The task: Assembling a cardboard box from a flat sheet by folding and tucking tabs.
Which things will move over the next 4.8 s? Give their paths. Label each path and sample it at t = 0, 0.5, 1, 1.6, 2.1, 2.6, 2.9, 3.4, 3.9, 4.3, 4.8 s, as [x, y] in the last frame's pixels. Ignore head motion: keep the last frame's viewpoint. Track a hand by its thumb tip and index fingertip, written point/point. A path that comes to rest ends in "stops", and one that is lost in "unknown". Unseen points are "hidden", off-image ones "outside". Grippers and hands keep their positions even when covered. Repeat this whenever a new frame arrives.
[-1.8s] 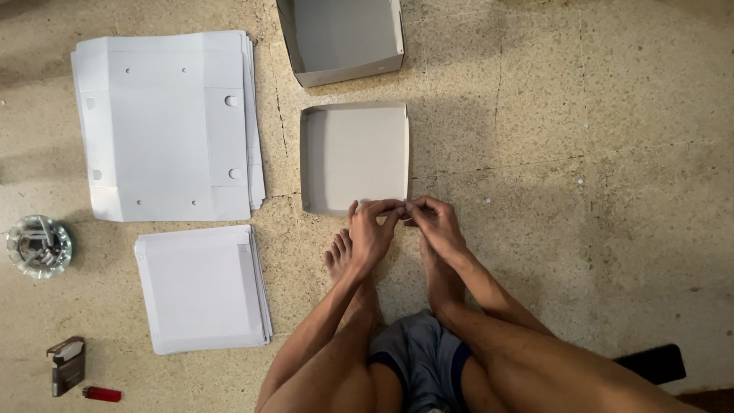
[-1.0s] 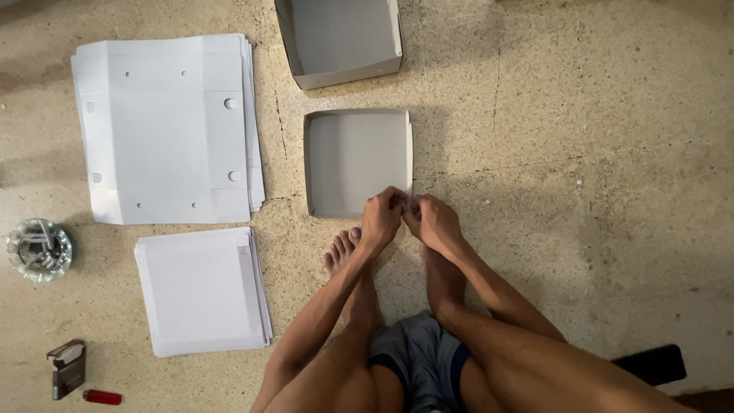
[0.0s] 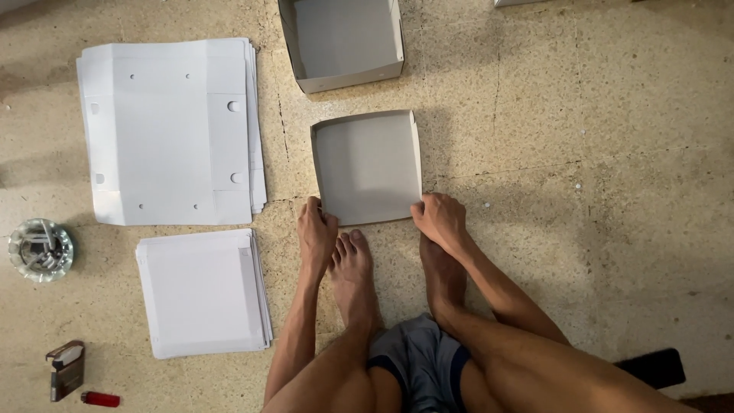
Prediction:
shallow white cardboard box lid: [367, 168] [377, 160] [376, 159] [382, 152] [385, 151] [384, 156] [385, 155] [389, 157] [405, 147] stops
left hand: [327, 218]/[325, 209] [339, 215]/[329, 202] [337, 219]/[332, 203] [331, 206]/[335, 205] [326, 194]/[332, 197] [327, 200]/[329, 205] [324, 200]/[331, 204] [323, 197]/[329, 201] [326, 167]/[337, 154] [360, 196]/[355, 167] [376, 210]/[367, 194]
right hand: [419, 206]/[429, 218] [423, 198]/[432, 187] [421, 212]/[426, 189] [433, 203]/[430, 199] [436, 199]/[436, 204] [438, 197]/[438, 203] [434, 201]/[437, 203] [426, 211]/[436, 207] [405, 214]/[412, 214] [364, 207]/[369, 204] [439, 200]/[450, 173]

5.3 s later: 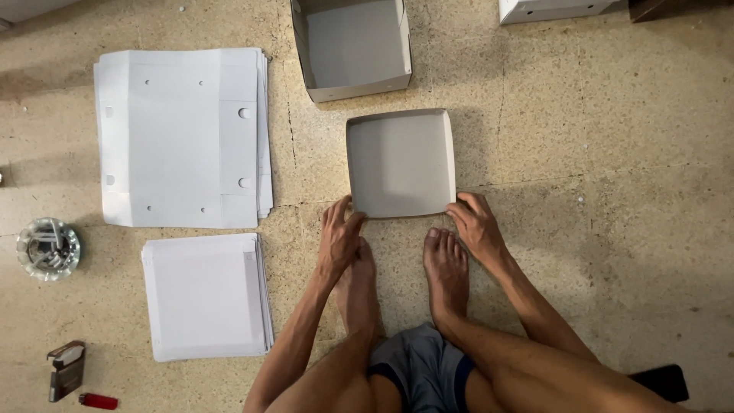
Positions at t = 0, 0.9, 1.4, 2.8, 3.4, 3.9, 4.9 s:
shallow white cardboard box lid: [401, 163] [395, 166] [427, 143] [394, 112] [442, 144] [407, 125] [378, 111]
deep cardboard box base with holes: [352, 45] [352, 45] [352, 45] [339, 15] [359, 84] [385, 171] [385, 171]
left hand: [366, 218]/[365, 216] [357, 220]/[359, 223] [379, 216]/[385, 221] [391, 140]/[393, 125] [377, 161]/[387, 154] [354, 153]/[342, 139] [356, 147]/[321, 120]
right hand: [451, 213]/[449, 210] [447, 214]/[443, 214] [466, 192]/[495, 137] [462, 122]/[445, 120] [504, 142]/[496, 127] [456, 110]/[459, 97] [430, 130]/[443, 104]

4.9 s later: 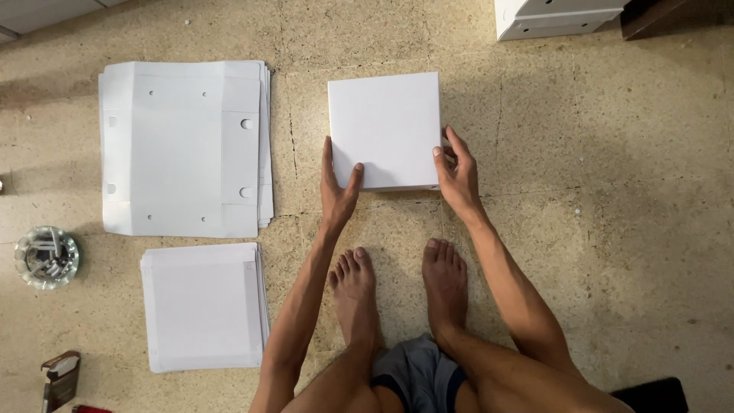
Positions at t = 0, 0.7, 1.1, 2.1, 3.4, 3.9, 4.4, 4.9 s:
shallow white cardboard box lid: [384, 131] [386, 132] [387, 130] [401, 124] [519, 63] outside outside outside
deep cardboard box base with holes: [388, 189] [388, 189] [388, 189] [398, 179] [503, 145] outside outside outside
left hand: [362, 164]/[328, 138] [366, 160]/[332, 135] [360, 157]/[332, 133] [363, 151]/[349, 144] [480, 106]/[442, 100] outside outside outside
right hand: [435, 150]/[447, 126] [441, 151]/[442, 133] [435, 167]/[449, 142] [460, 104]/[481, 98] [597, 114]/[579, 111] outside outside outside

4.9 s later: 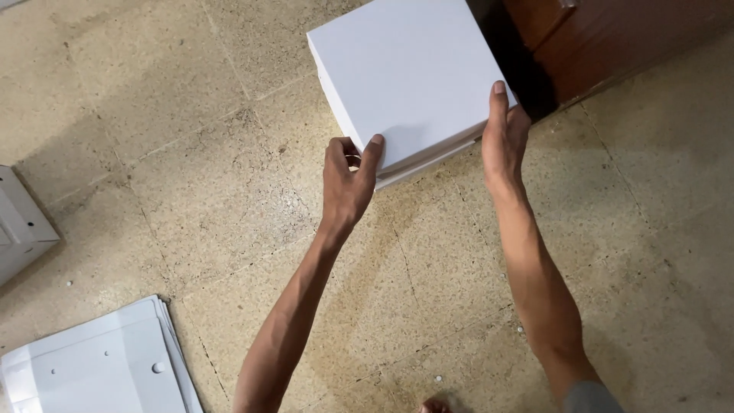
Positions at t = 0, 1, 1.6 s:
left hand: [379, 139]/[364, 151] [283, 243]/[277, 238] outside
right hand: [492, 69]/[507, 74] [513, 196]/[508, 174] [286, 346]/[286, 315]

